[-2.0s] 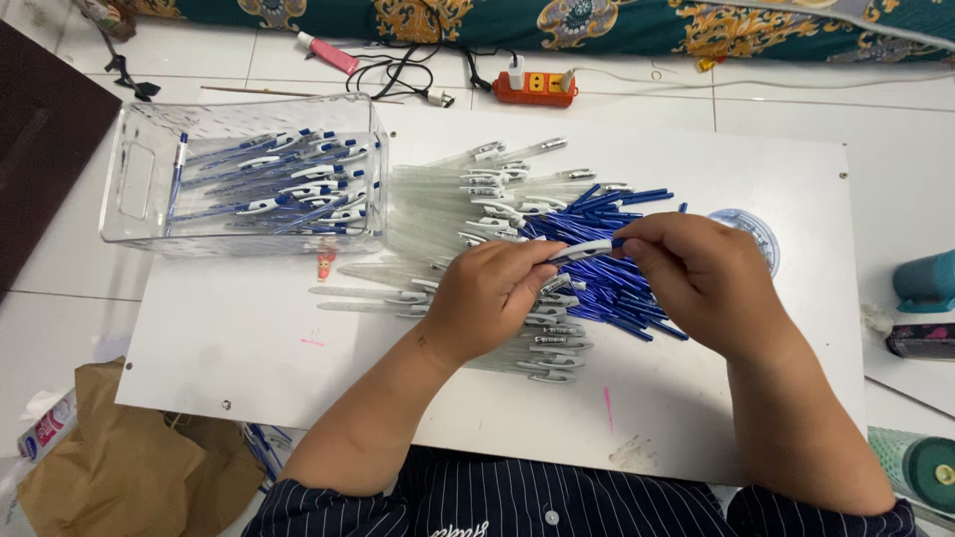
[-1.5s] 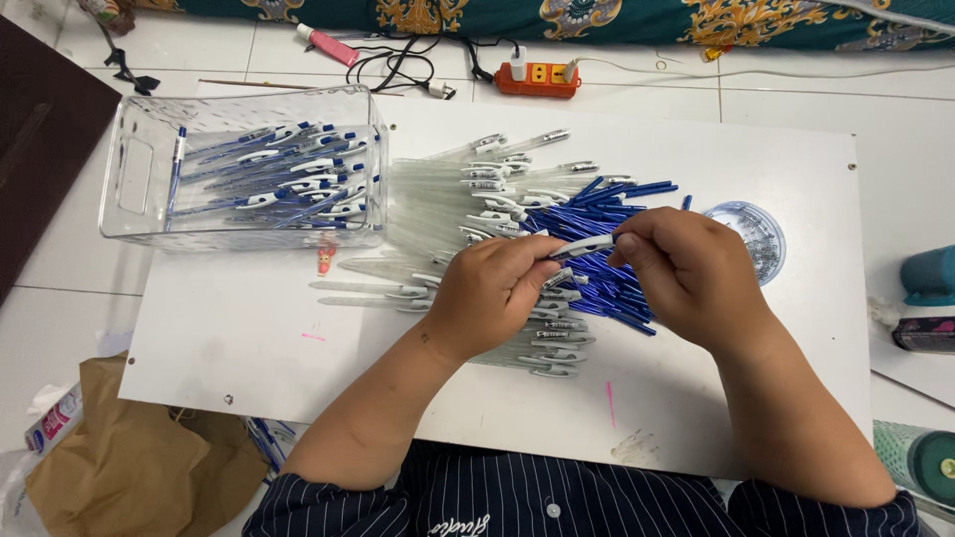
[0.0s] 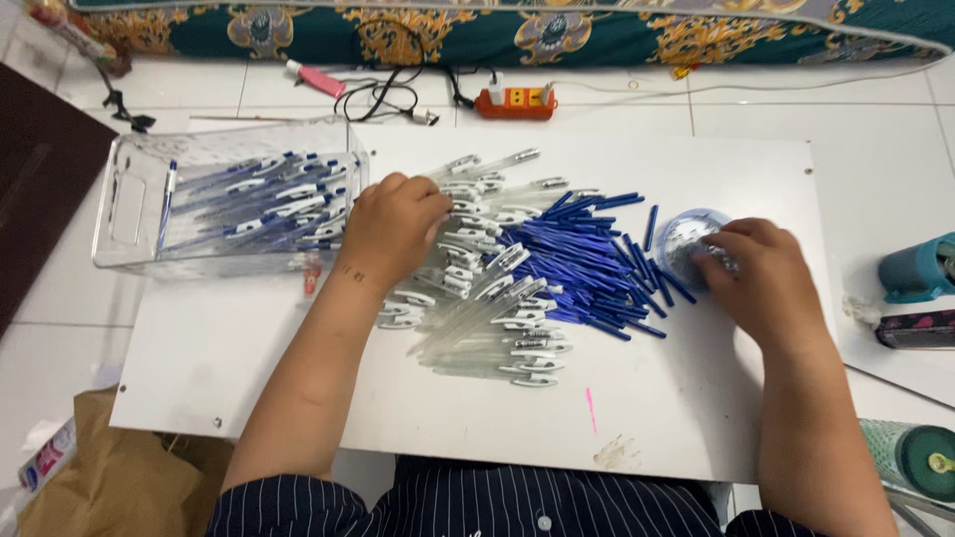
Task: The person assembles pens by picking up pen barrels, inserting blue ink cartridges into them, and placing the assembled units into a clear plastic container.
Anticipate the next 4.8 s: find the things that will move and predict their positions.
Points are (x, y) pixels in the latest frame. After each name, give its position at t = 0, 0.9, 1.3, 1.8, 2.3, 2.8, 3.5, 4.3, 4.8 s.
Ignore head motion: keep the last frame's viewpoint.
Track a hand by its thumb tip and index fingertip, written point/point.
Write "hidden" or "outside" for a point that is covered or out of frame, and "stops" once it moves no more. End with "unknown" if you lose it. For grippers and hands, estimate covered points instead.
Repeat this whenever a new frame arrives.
clear pen barrel with white clip: hidden hidden (477, 216) (483, 231) (494, 242) (532, 268) (536, 266) (514, 243) (513, 242)
thin blue ink refill: hidden hidden hidden hidden hidden hidden hidden (593, 251) (610, 227)
left hand: (439, 218)/(444, 211) (447, 215)/(450, 204) (479, 228)/(481, 204) (478, 239)/(485, 218) (486, 252)/(494, 233) (518, 275)/(535, 258) (520, 272)/(537, 256) (501, 252)/(512, 234) (498, 254)/(512, 234)
right hand: (703, 257)/(706, 240) (704, 256)/(701, 249) (725, 232)/(717, 232) (715, 220)/(712, 223) (709, 233)/(709, 230) (589, 264)/(580, 262) (586, 247)/(576, 232) (611, 254)/(606, 241) (655, 228)/(646, 226)

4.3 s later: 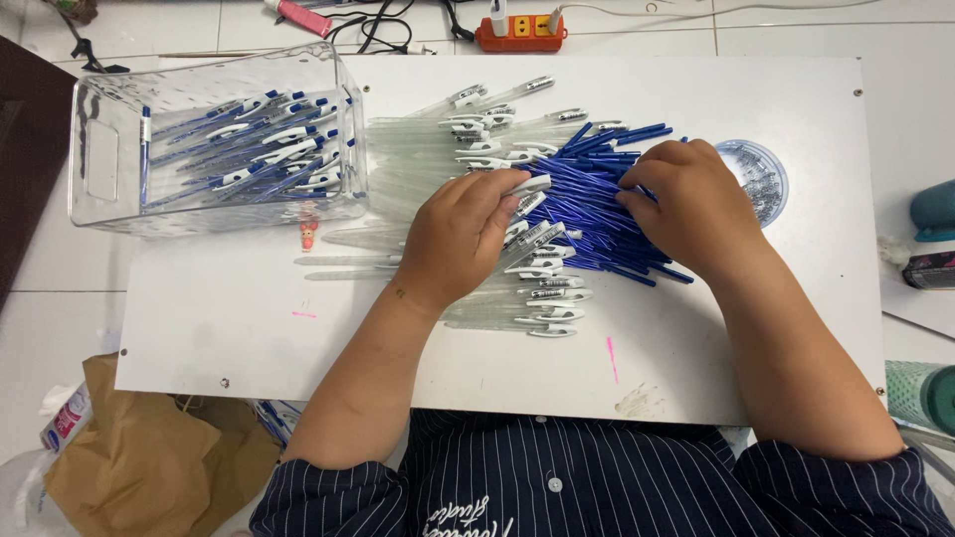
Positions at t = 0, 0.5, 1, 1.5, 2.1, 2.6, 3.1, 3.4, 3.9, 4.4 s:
clear pen barrel with white clip: (527, 186) (526, 185) (537, 203) (508, 171) (541, 186) (565, 208) (567, 209) (567, 213) (573, 240) (582, 234)
thin blue ink refill: (612, 194) (634, 165) (616, 187) hidden hidden hidden hidden hidden hidden hidden
short dark blue pen plunger: hidden hidden hidden hidden (657, 181) (611, 202) (606, 205) (607, 211) hidden hidden
left hand: (513, 197)/(525, 177) (510, 199)/(525, 176) (513, 218)/(533, 195) (497, 193)/(502, 169) (524, 205)/(531, 197) (538, 218)/(549, 202) (537, 223)/(552, 204) (536, 226)/(552, 208) (548, 243)/(564, 229) (556, 245)/(572, 226)
right hand: (633, 197)/(627, 182) (686, 163)/(676, 162) (675, 174)/(658, 182) (680, 166)/(682, 162) (661, 168)/(666, 162) (632, 200)/(621, 197) (620, 211)/(610, 207) (621, 212)/(612, 208) (607, 227)/(594, 222) (621, 224)/(602, 202)

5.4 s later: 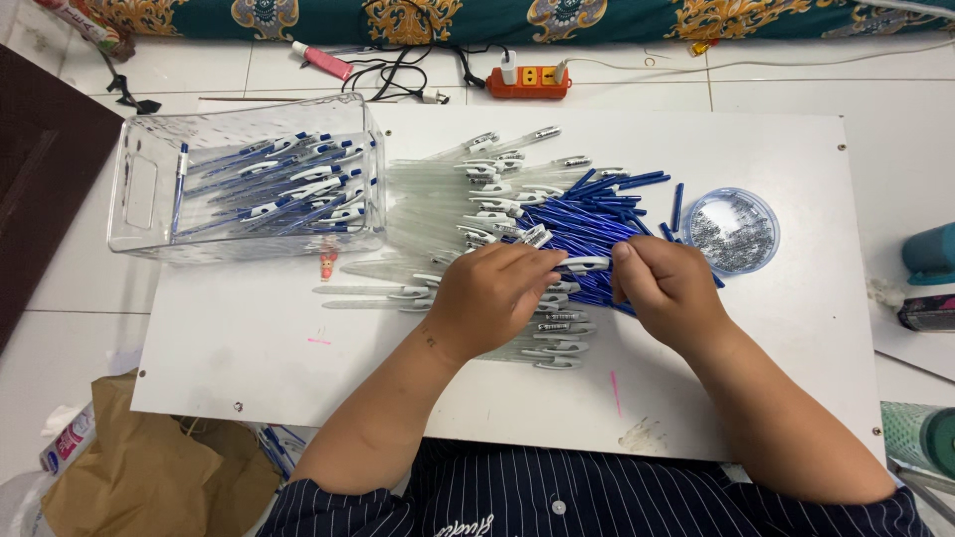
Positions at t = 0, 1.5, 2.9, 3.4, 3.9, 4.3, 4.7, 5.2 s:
clear pen barrel with white clip: hidden hidden hidden hidden (539, 319) (574, 284) (562, 233) (550, 224)
left hand: (552, 274)/(564, 255) (533, 268)/(564, 243) (517, 331)/(522, 329) (504, 325)/(515, 333) (523, 321)/(530, 318) (548, 291)/(550, 282) (538, 250)/(546, 234) (525, 244)/(531, 222)
right hand: (619, 241)/(614, 283) (621, 234)/(608, 243) (734, 242)/(729, 231) (729, 238)/(725, 229) (727, 240)/(729, 226) (728, 240)/(724, 233) (758, 219)/(745, 215) (744, 222)/(736, 216)

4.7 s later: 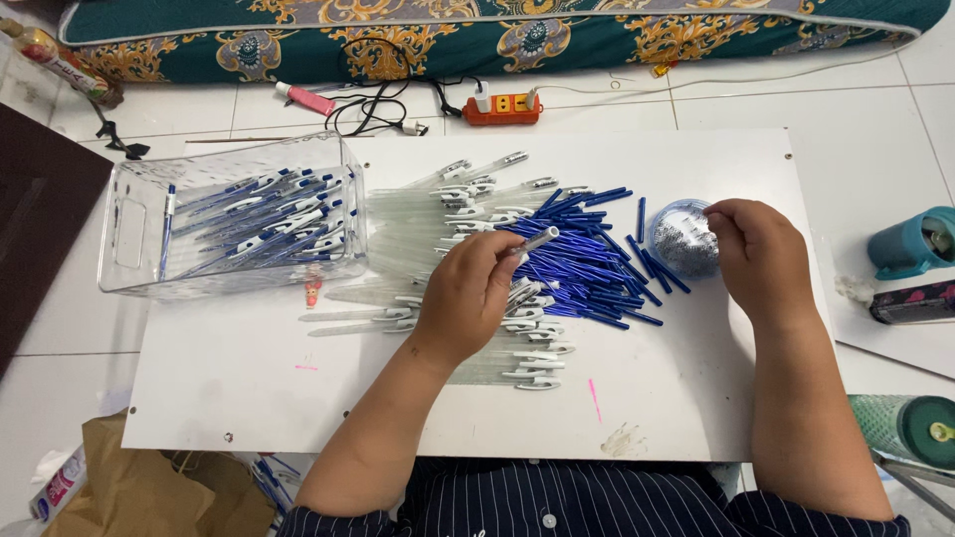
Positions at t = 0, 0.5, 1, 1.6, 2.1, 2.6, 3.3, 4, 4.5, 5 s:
clear pen barrel with white clip: (534, 242) (523, 235) (568, 273) (564, 274) (499, 230) (520, 240) (528, 248) (537, 253) (529, 247) (544, 259)
thin blue ink refill: hidden hidden hidden hidden hidden hidden hidden (596, 244) (602, 232) (652, 243)
left hand: (513, 259)/(520, 244) (501, 255)/(506, 234) (532, 284)/(557, 261) (539, 286)/(557, 262) (498, 253)/(504, 222) (509, 257)/(512, 230) (514, 265)/(522, 239) (519, 269)/(530, 243) (512, 265)/(521, 238) (527, 273)/(533, 249)
right hand: (720, 220)/(708, 217) (707, 223)/(699, 218) (618, 261)/(595, 247) (602, 273)/(593, 263) (678, 214)/(671, 191) (635, 243)/(636, 232) (604, 244)/(603, 238) (613, 242)/(613, 239) (641, 223)/(635, 226) (740, 212)/(722, 219)

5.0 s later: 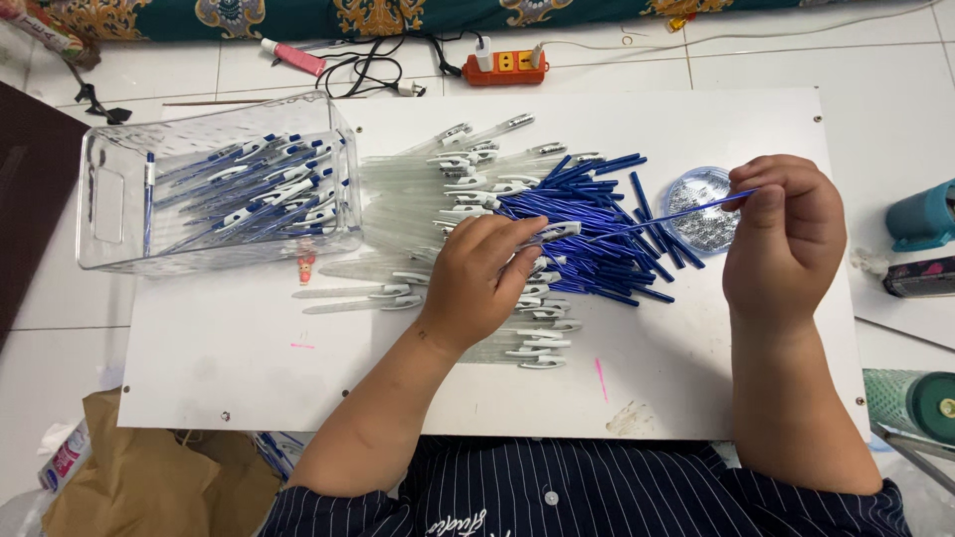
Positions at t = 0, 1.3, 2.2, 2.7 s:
clear pen barrel with white clip: (554, 233) (556, 229) (562, 237) (573, 258)
short dark blue pen plunger: hidden hidden (608, 233) (609, 253)
left hand: (534, 248)/(542, 223) (539, 251)/(545, 219) (543, 257)/(550, 231) (547, 274)/(561, 250)
right hand: (772, 181)/(751, 189) (677, 192)/(679, 184) (626, 227)/(615, 229) (610, 245)/(602, 237)

